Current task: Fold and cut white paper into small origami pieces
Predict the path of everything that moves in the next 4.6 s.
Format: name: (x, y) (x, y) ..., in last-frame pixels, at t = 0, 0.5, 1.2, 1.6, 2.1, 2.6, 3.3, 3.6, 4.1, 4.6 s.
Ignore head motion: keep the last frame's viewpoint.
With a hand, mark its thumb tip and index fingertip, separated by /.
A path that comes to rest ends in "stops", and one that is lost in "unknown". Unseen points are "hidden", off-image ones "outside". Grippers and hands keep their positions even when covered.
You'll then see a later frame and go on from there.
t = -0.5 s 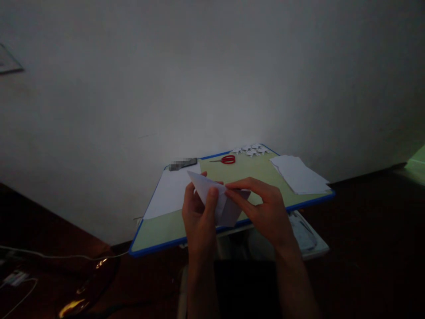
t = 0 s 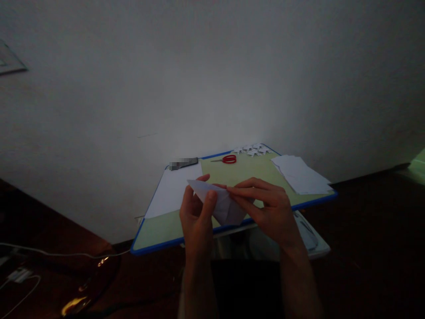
folded white paper: (222, 201) (225, 209) (225, 209) (225, 209) (226, 212) (225, 211) (223, 213) (219, 211) stops
left hand: (213, 190)/(207, 178) (206, 191)/(206, 186) (206, 190)/(205, 185) (202, 189)/(204, 186) (198, 190)/(206, 189) (192, 189)/(197, 188) (186, 192)/(192, 192) (179, 190)/(192, 188) (199, 188)/(203, 191) (193, 188)/(200, 188)
right hand: (232, 196)/(223, 191) (238, 203)/(227, 198) (238, 202)/(227, 196) (238, 202)/(227, 197) (240, 203)/(226, 196) (238, 203)/(224, 196) (240, 206)/(223, 198) (237, 208)/(221, 200) (241, 204)/(227, 194) (239, 204)/(224, 194)

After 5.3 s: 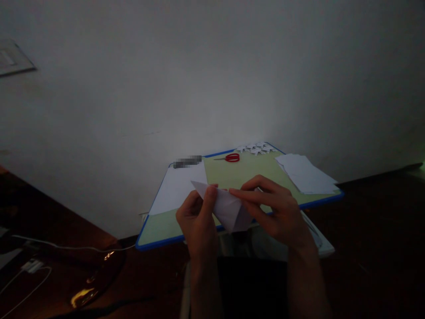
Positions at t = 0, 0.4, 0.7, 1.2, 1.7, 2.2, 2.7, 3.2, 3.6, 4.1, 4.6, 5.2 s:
folded white paper: (226, 206) (227, 206) (232, 202) (232, 209) (235, 199) (237, 196) (238, 193) (240, 193) (244, 189) (242, 190) (240, 192) (231, 199)
left hand: (214, 186)/(215, 189) (214, 187)/(214, 186) (211, 187)/(217, 191) (207, 186)/(201, 187) (221, 188)/(222, 193) (225, 187)/(226, 192) (232, 192)/(232, 197) (231, 194)/(232, 201) (236, 198)/(237, 199) (229, 195)/(231, 195) (227, 195)/(226, 202) (213, 183)/(215, 198)
right hand: (243, 200)/(227, 191) (240, 200)/(230, 190) (244, 197)/(235, 187) (242, 201)/(232, 194) (246, 191)/(238, 181) (247, 186)/(237, 178) (250, 182)/(244, 174) (249, 179)/(244, 172) (258, 176)/(254, 168) (255, 177)/(255, 169) (253, 179)/(251, 171) (242, 186)/(236, 181)

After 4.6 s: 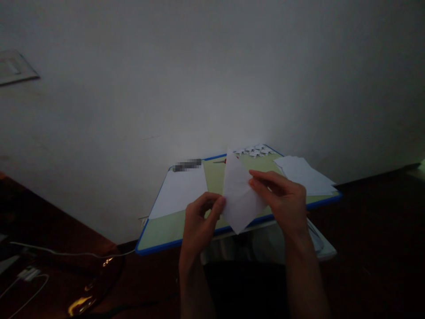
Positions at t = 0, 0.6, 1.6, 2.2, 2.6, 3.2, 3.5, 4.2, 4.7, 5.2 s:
folded white paper: (239, 195) (230, 202) (227, 212) (224, 219) (225, 218) (220, 229) (222, 202) (232, 194) (227, 193) (226, 192)
left hand: (226, 198)/(225, 205) (213, 186)/(214, 202) (204, 186)/(207, 202) (198, 185)/(201, 195) (196, 187)/(202, 194) (184, 187)/(192, 196) (197, 186)/(201, 186) (245, 220)/(220, 177) (215, 188)/(219, 188) (223, 189)/(222, 191)
right hand: (251, 182)/(250, 174) (241, 189)/(235, 184) (235, 199)/(225, 195) (230, 205)/(219, 200) (229, 208)/(220, 203) (226, 213)/(213, 207) (234, 193)/(226, 184) (240, 197)/(238, 180) (245, 196)/(238, 177) (239, 192)/(232, 178)

